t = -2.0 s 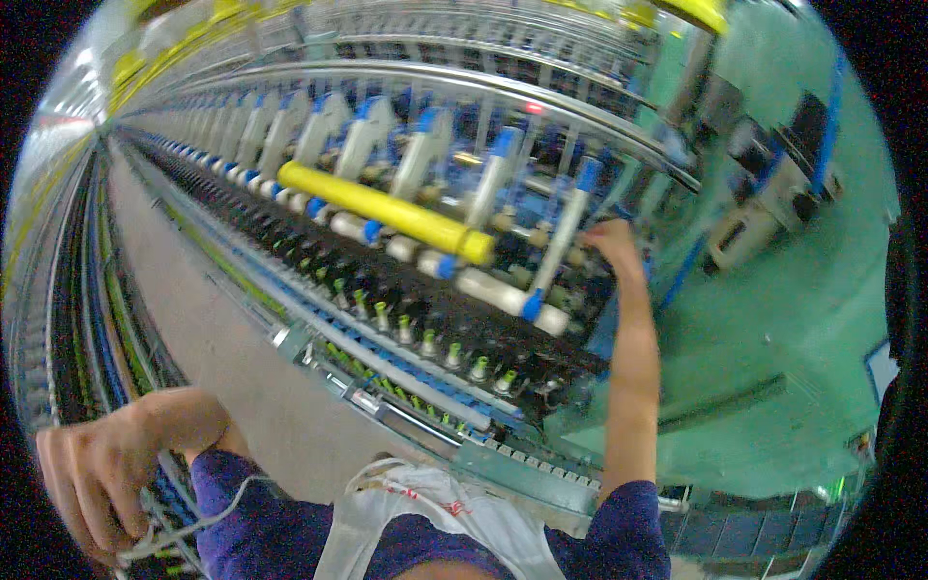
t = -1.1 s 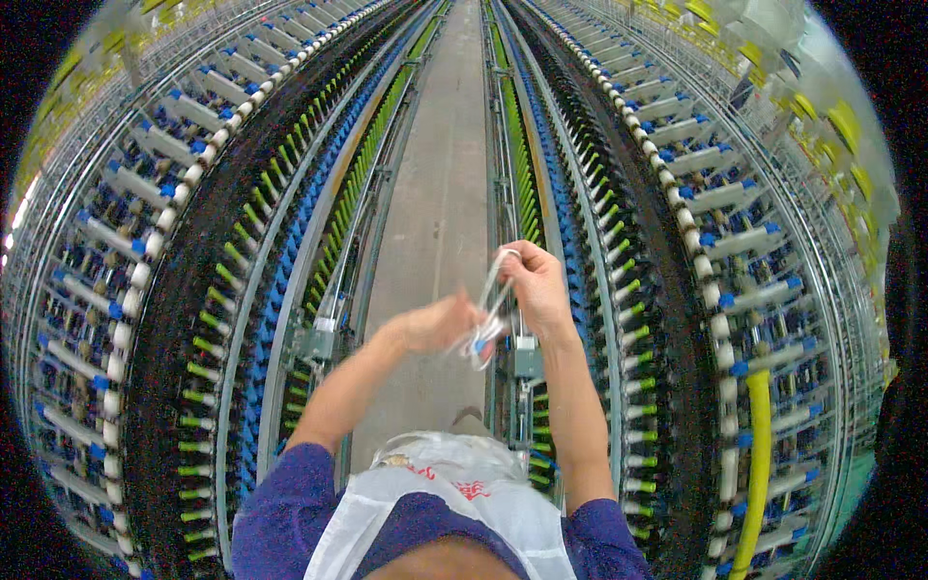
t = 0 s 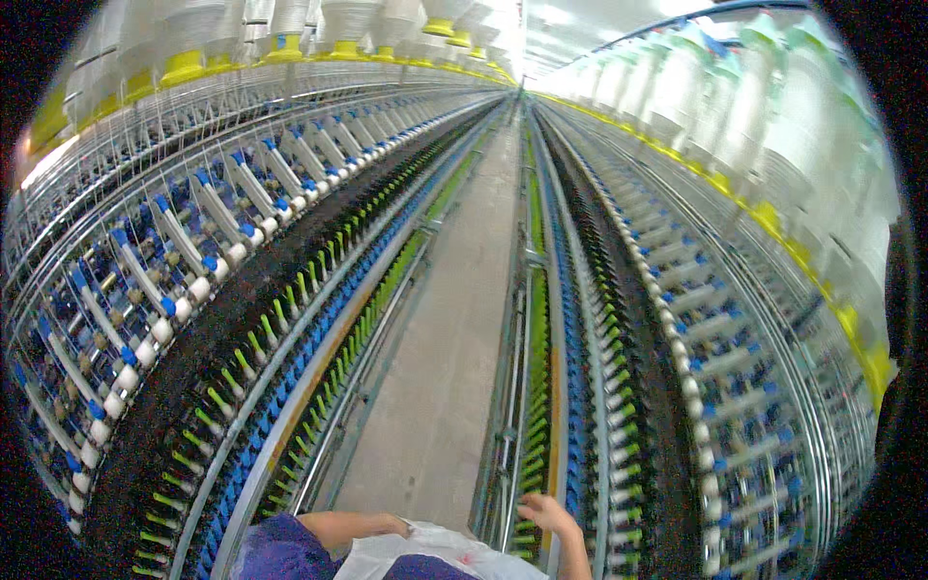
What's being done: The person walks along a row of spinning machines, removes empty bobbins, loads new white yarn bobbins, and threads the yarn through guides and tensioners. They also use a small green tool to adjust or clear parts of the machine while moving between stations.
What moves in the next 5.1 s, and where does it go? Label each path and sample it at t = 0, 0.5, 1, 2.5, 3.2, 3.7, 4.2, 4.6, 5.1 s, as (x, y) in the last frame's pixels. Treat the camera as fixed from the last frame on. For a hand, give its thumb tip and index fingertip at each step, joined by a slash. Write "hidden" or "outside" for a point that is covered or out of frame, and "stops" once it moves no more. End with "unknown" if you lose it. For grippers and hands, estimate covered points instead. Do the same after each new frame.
yellow bobbin tube with thin leftover roving: hidden hidden hidden hidden hidden hidden (452, 54) (461, 58) (462, 97)
left hand: (414, 540)/(414, 540) (430, 322)/(425, 323) (420, 289)/(413, 293) (467, 182)/(465, 185) (474, 174)/(473, 177) (483, 135)/(481, 136) (449, 71)/(446, 72) (459, 77)/(454, 79) (464, 88)/(464, 79)
right hand: (517, 509)/(522, 500) (504, 363)/(502, 356) (486, 281)/(487, 284) (521, 208)/(522, 212) (508, 162)/(509, 165) (490, 153)/(491, 155) (467, 80)/(464, 76) (470, 71)/(466, 69) (473, 115)/(469, 111)

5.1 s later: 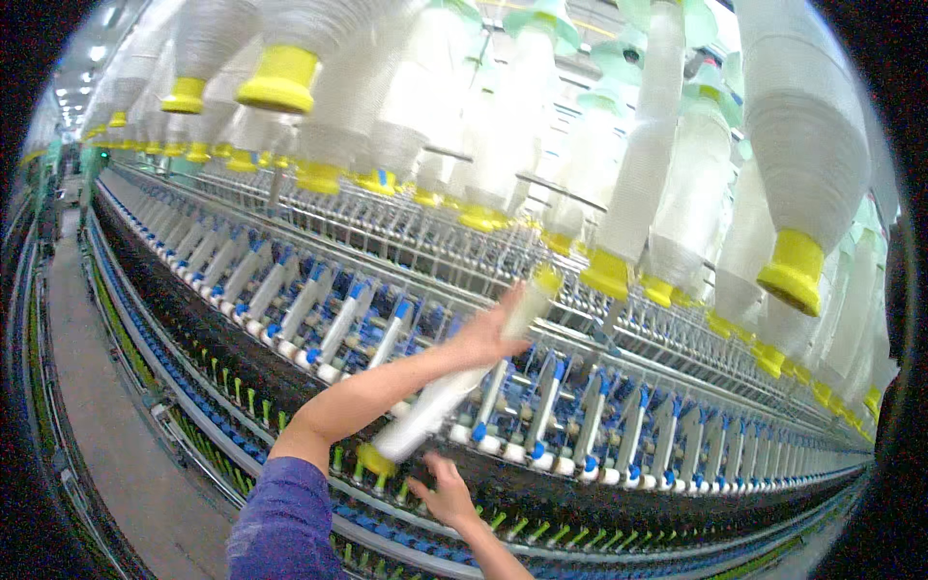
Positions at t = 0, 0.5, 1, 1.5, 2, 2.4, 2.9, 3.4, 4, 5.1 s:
yellow bobbin tube with thin leftover roving: (461, 373) (359, 356) (361, 363) stops
full white roving bobbin: (312, 32) (312, 32) (422, 81) (489, 396) (610, 171) (616, 157) (626, 165) (636, 175) (595, 223) (596, 214)
left hand: (518, 343)/(518, 286) (429, 402)/(429, 368) (367, 385)/(360, 329) (455, 419)/(471, 394) (527, 311)/(531, 284) (613, 167)/(609, 151) (592, 250)/(597, 229) (564, 298)/(562, 296) (526, 349)/(519, 354) (524, 399)/(524, 400)
right hand: (416, 478)/(436, 453) (384, 163)/(434, 133) (383, 196)/(439, 148) (451, 510)/(470, 484) (575, 259)/(587, 247) (579, 238)/(621, 232) (615, 227)/(601, 223) (591, 247)/(585, 255) (605, 233)/(584, 228) (561, 355)/(561, 358)

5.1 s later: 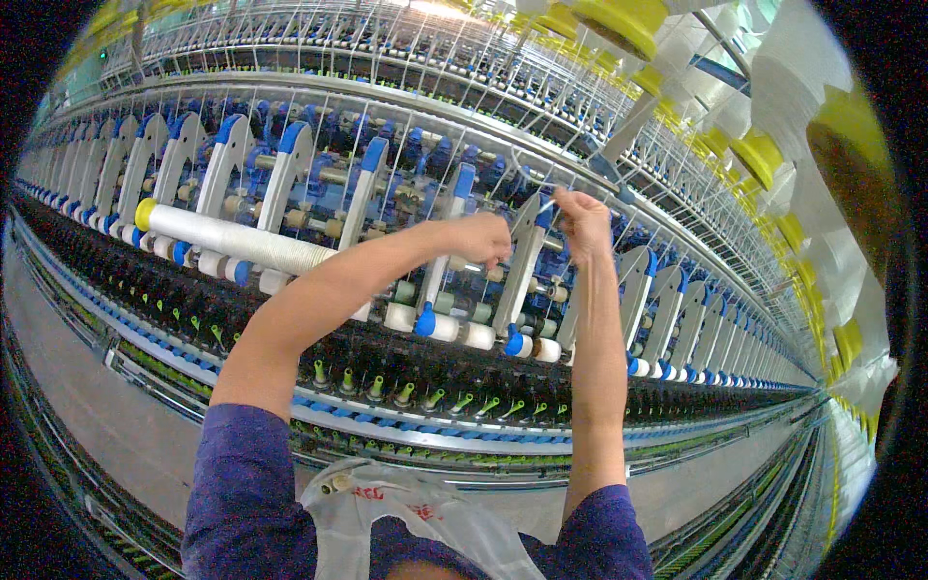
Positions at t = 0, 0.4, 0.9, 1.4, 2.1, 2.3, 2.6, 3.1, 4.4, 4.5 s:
yellow bobbin tube with thin leftover roving: (249, 244) (249, 244) (249, 244) (249, 244) (249, 244) (249, 244) (249, 244) (463, 419) (708, 542) (708, 539)
white roving strand: (534, 215) (444, 221) (226, 203) hidden hidden hidden hidden hidden hidden hidden
left hand: (491, 252)/(491, 253) (402, 297)/(399, 292) (135, 201)/(157, 195) (435, 257)/(420, 251) (347, 495)/(331, 494) (344, 499)/(329, 499) (296, 341)/(301, 335) (460, 408)/(475, 366) (725, 526)/(718, 528) (715, 530)/(708, 531)
right hand: (549, 192)/(548, 198) (478, 222)/(488, 228) (461, 234)/(469, 237) (496, 283)/(502, 256) (415, 493)/(413, 490) (406, 504)/(406, 504) (392, 531)/(383, 518) outside (696, 544)/(703, 540) (687, 547)/(694, 543)

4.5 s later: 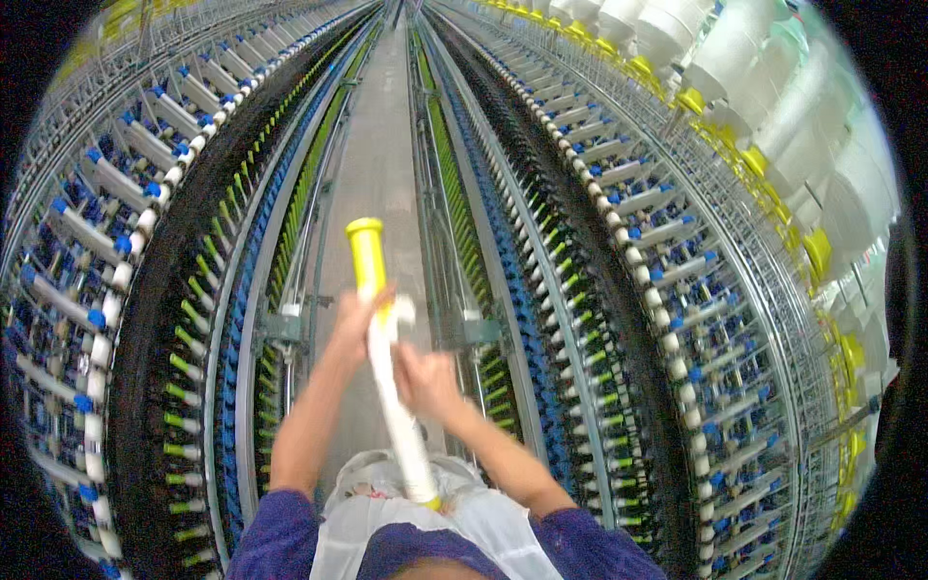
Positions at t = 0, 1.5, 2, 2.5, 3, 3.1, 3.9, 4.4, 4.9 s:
yellow bobbin tube with thin leftover roving: (389, 365) (466, 117) (398, 61) (331, 72) (338, 69) (347, 70) (345, 59) (298, 31) (299, 33)
left hand: (391, 292)/(390, 297) (373, 189)/(372, 196) (380, 130)/(374, 134) (351, 85)/(333, 87) (351, 73)/(336, 73) (358, 75)/(343, 74) (353, 59)/(342, 55) (300, 30)/(294, 25) (290, 22)/(284, 16)
right hand: (400, 367)/(397, 353) (468, 112)/(461, 112) (393, 69)/(391, 70) (352, 76)/(346, 78) (393, 109)/(390, 111) (398, 105)/(396, 108) (397, 69)/(395, 71) (389, 64)/(387, 66) (371, 48)/(368, 48)

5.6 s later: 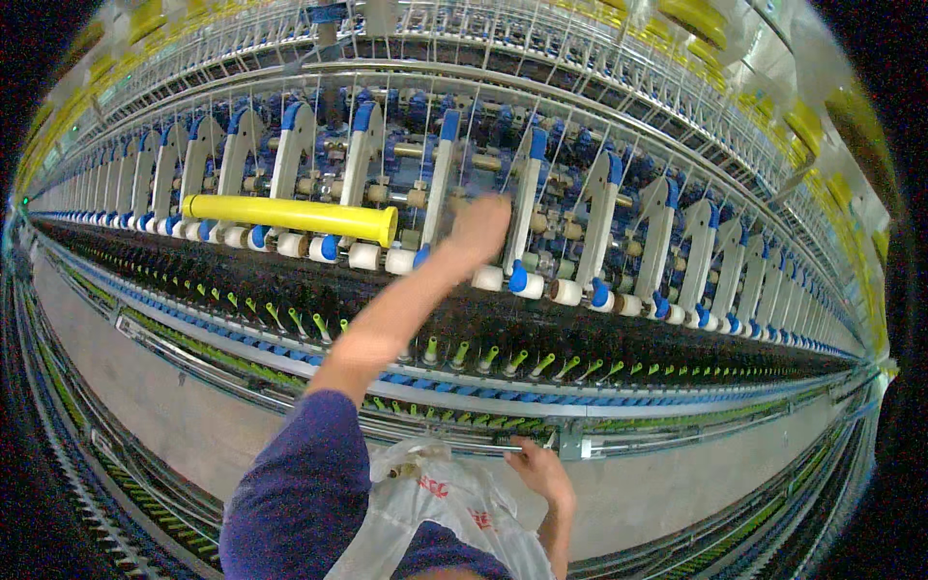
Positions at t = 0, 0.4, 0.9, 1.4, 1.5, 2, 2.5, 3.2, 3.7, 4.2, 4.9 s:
green spindle tube with white yarn: (460, 355) (460, 355) (460, 355) (460, 355) (460, 355) (460, 355) (468, 328) (455, 353) (453, 379) (425, 431) (372, 437)
left hand: (491, 227)/(495, 214) (496, 239)/(495, 235) (482, 242)/(481, 242) (477, 241)/(477, 243) (478, 246)/(479, 243) (460, 421)/(456, 414) (471, 331)/(466, 321) (443, 342)/(457, 319) (457, 357)/(463, 355) (455, 437)/(442, 423) (391, 439)/(384, 429)
right hand: (510, 459)/(518, 443) (527, 449)/(529, 435) (515, 454)/(517, 437) (480, 453)/(483, 449) (468, 460)/(472, 458) (439, 411)/(436, 406) (474, 414)/(472, 410) (522, 390)/(503, 378) (492, 369)/(491, 379) (508, 386)/(508, 386) (572, 354)/(570, 355)

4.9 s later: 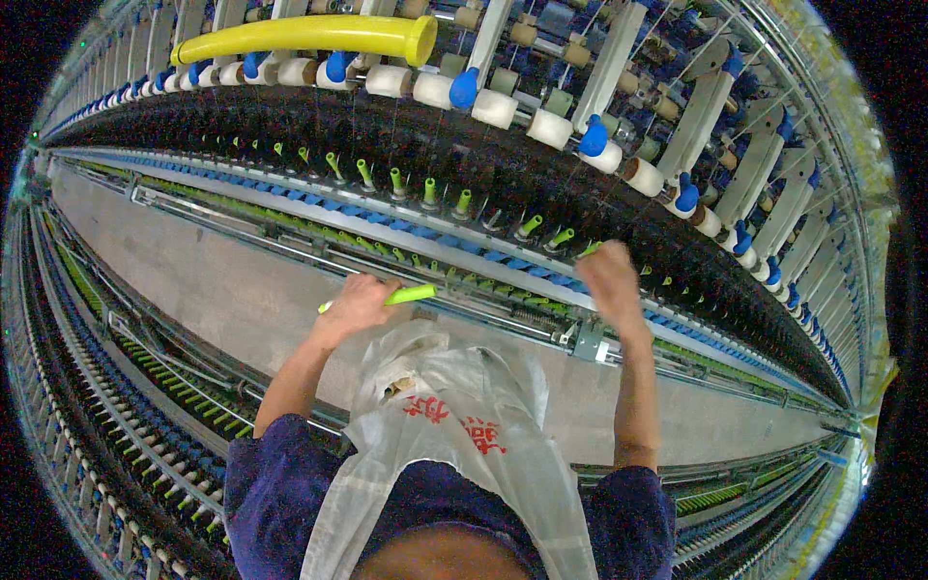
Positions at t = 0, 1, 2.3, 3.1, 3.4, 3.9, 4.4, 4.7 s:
yellow bobbin tube with thin leftover roving: (304, 35) (304, 35) (304, 35) (304, 35) (304, 35) (318, 24) (333, 13) (342, 6)
green spindle tube with white yarn: (377, 299) (307, 301) (507, 226) (449, 217) stops
left hand: (396, 304)/(391, 291) (318, 275)/(324, 279) (516, 234)/(518, 215) (475, 270)/(472, 281) (498, 313)/(486, 314) (560, 226)/(561, 207) unknown
right hand: (632, 256)/(628, 256) (551, 263)/(547, 243) (554, 190)/(536, 193) (577, 168)/(571, 176) (535, 254)/(537, 259) (604, 132)/(602, 117) (584, 207)/(587, 196) (545, 432)/(555, 426)

